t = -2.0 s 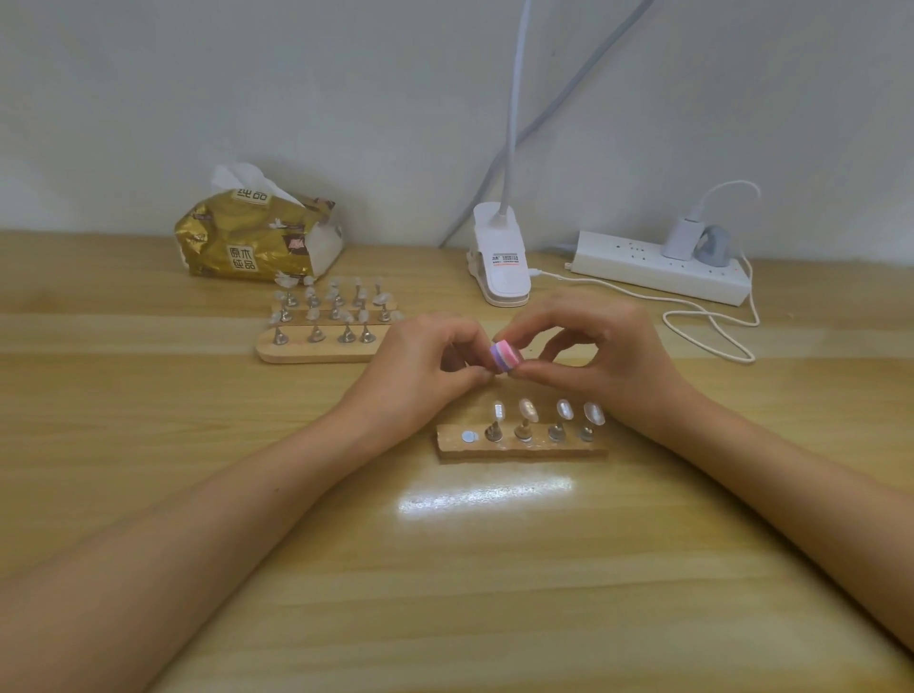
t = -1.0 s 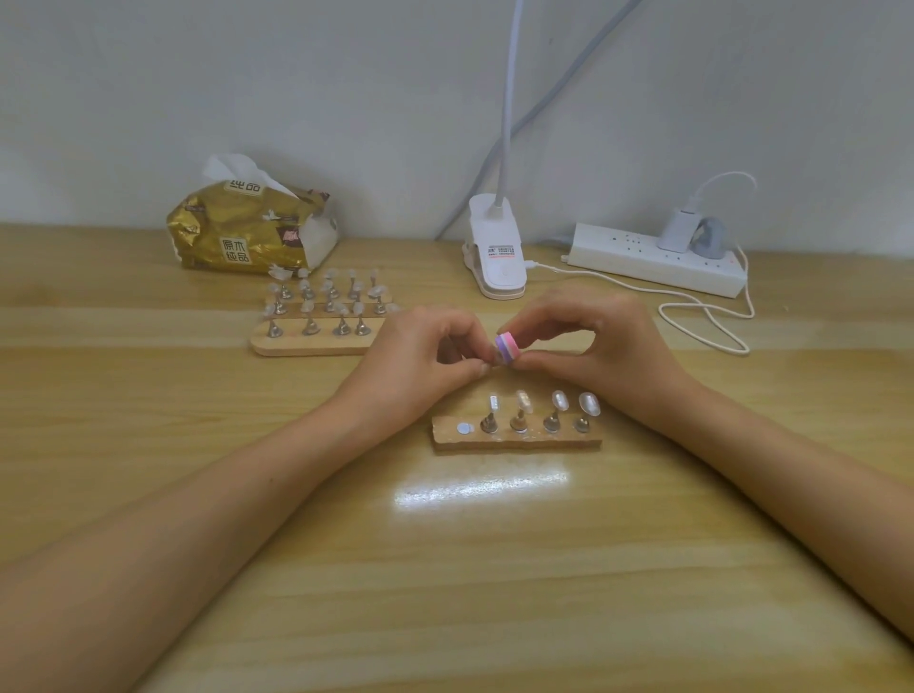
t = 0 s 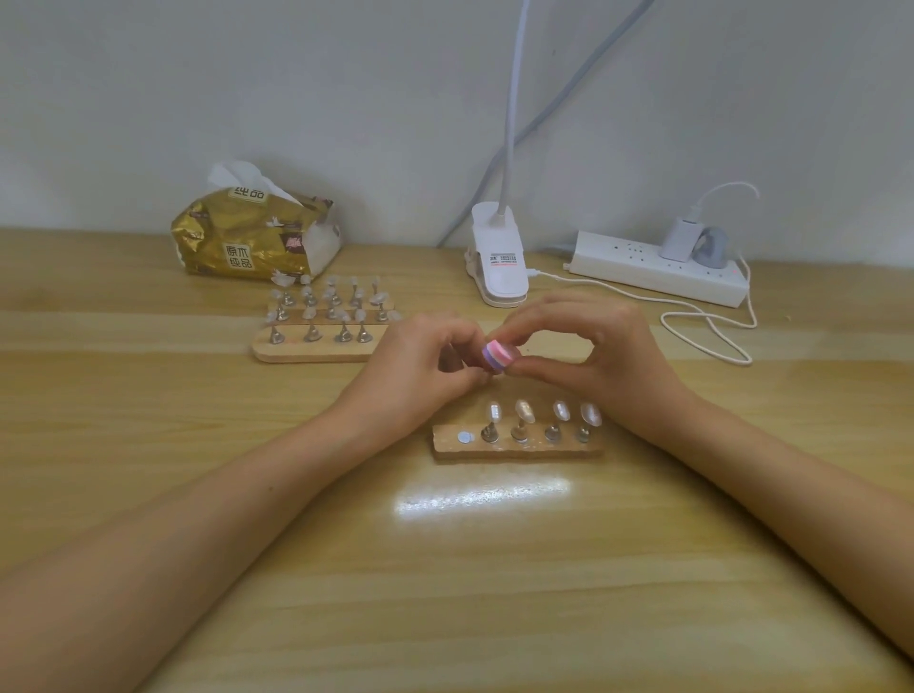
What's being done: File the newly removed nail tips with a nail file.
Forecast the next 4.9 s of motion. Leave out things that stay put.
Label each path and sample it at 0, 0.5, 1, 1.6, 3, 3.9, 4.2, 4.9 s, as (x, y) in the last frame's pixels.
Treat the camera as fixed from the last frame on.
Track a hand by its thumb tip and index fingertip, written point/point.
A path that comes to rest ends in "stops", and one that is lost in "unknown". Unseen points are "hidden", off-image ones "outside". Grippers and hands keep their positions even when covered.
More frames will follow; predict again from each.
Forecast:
pink and purple nail buffer: (498, 356) (579, 310) (513, 306) (485, 320) (473, 365) (473, 367) (463, 369) (463, 368)
small nail tip on metal stand: (482, 372) (475, 373) (449, 348) (468, 360) (467, 380) stops
clear nail tip on metal stand: (491, 421) (492, 424) (429, 471) stops
rectangular wooden nail holder base: (517, 442) (518, 443) (460, 491) stops
left hand: (489, 375)/(494, 371) (460, 385)/(470, 383) (452, 369)/(449, 360) (467, 375)/(464, 366) (473, 389)/(459, 390) stops
right hand: (503, 362)/(503, 348) (579, 303)/(569, 319) (509, 305)/(511, 300) (483, 334)/(486, 306) (481, 377)/(472, 357) (473, 376)/(473, 363) (470, 376)/(473, 364) (468, 376)/(479, 370)

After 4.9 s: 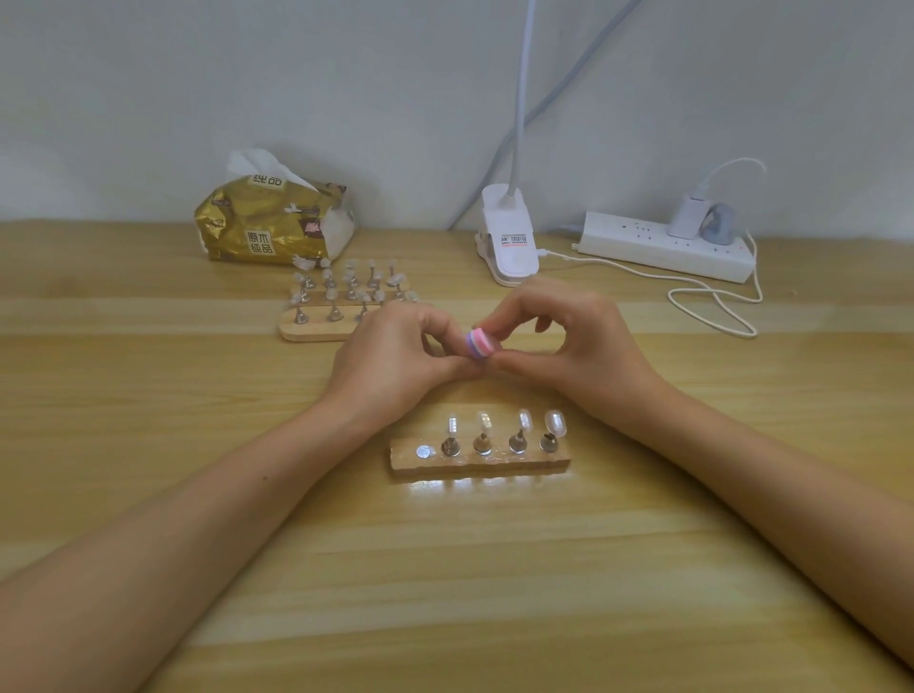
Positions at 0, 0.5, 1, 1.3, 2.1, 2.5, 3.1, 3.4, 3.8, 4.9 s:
small nail tip on metal stand: (481, 356) (481, 355) (478, 353) (481, 354) hidden hidden hidden hidden hidden (420, 426)
left hand: (493, 363)/(471, 362) (490, 366)/(474, 362) (490, 366)/(472, 364) (489, 364)/(470, 364) (489, 363)/(472, 361) (489, 362)/(469, 365) (490, 363)/(473, 362) (490, 362)/(471, 365) (489, 363)/(475, 362) (423, 437)/(444, 374)
right hand: (485, 350)/(495, 345) (492, 355)/(495, 338) (495, 352)/(494, 333) (498, 354)/(492, 336) (488, 352)/(488, 341) (487, 350)/(493, 343) (487, 342)/(489, 336) (487, 345)/(490, 338) (490, 346)/(485, 335) (492, 375)/(480, 349)

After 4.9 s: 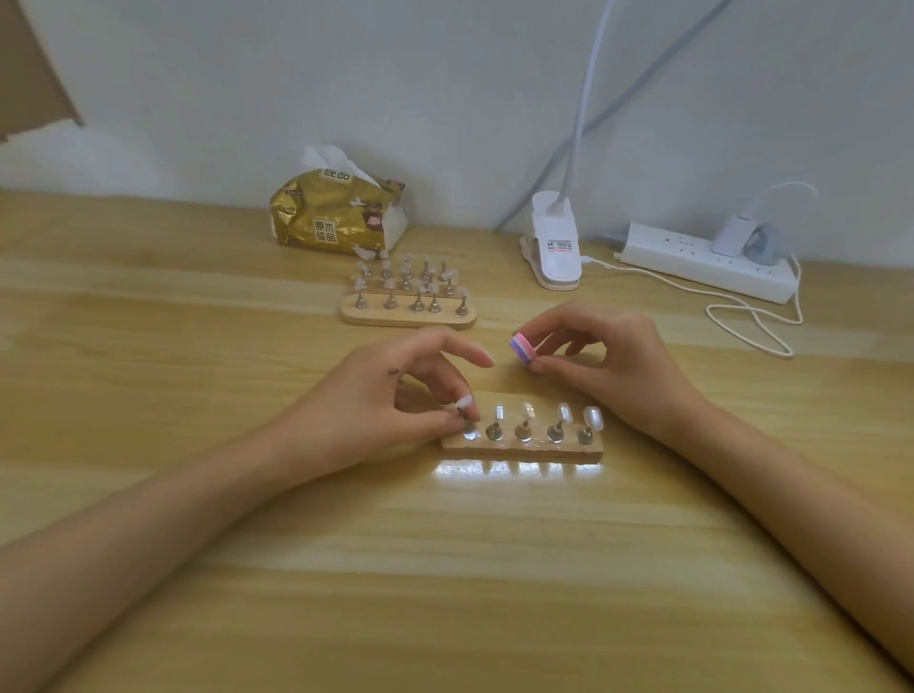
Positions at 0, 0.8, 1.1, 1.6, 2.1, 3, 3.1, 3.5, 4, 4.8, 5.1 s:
pink and purple nail buffer: (523, 349) (520, 350) (520, 351) (519, 351) (530, 355) (532, 354) (532, 354) (532, 354) (532, 352) (548, 310) (524, 339)
clear nail tip on metal stand: (496, 421) (496, 421) (496, 421) (496, 421) (496, 421) (496, 421) (496, 421) (501, 420) (473, 307) (512, 345) (508, 349)
left hand: (469, 417)/(493, 362) (485, 442)/(489, 349) (482, 440)/(498, 362) (506, 446)/(514, 407) (351, 294)/(394, 288) (481, 439)/(494, 372) (506, 439)/(503, 342) (520, 438)/(531, 330) (506, 320)/(488, 243) (511, 360)/(514, 345) (506, 363)/(509, 352)
right hand: (532, 369)/(524, 344) (527, 362)/(524, 348) (528, 364)/(523, 348) (526, 360)/(522, 349) (533, 364)/(520, 353) (528, 355)/(526, 344) (528, 355)/(526, 344) (526, 356)/(529, 345) (525, 353)/(528, 349) (545, 318)/(555, 305) (524, 345)/(525, 340)

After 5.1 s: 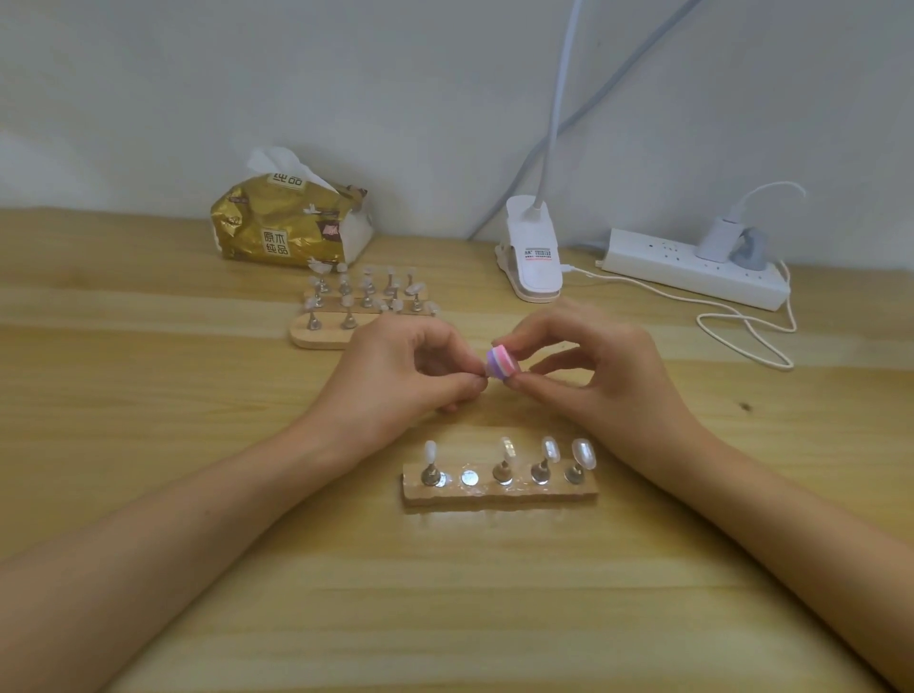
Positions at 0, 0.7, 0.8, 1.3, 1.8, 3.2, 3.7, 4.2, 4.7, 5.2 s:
pink and purple nail buffer: (501, 361) (507, 356) (504, 362) (503, 365) (503, 360) (504, 368) (502, 371) (501, 377) (497, 385) (504, 378)

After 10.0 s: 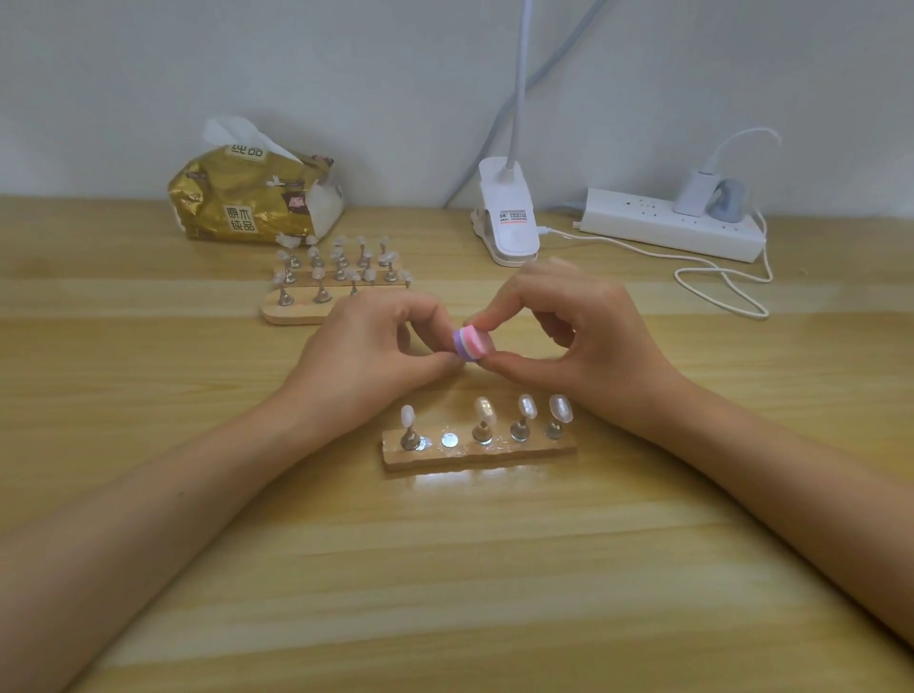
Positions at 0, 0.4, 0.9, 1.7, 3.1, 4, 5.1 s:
pink and purple nail buffer: (473, 343) (475, 344) (473, 346) (485, 337) (483, 325) (474, 343) (497, 296)
right hand: (475, 339)/(490, 333) (479, 342)/(488, 336) (477, 344)/(486, 335) (485, 339)/(498, 333) (487, 329)/(496, 327) (482, 340)/(489, 332) (494, 312)/(500, 300)

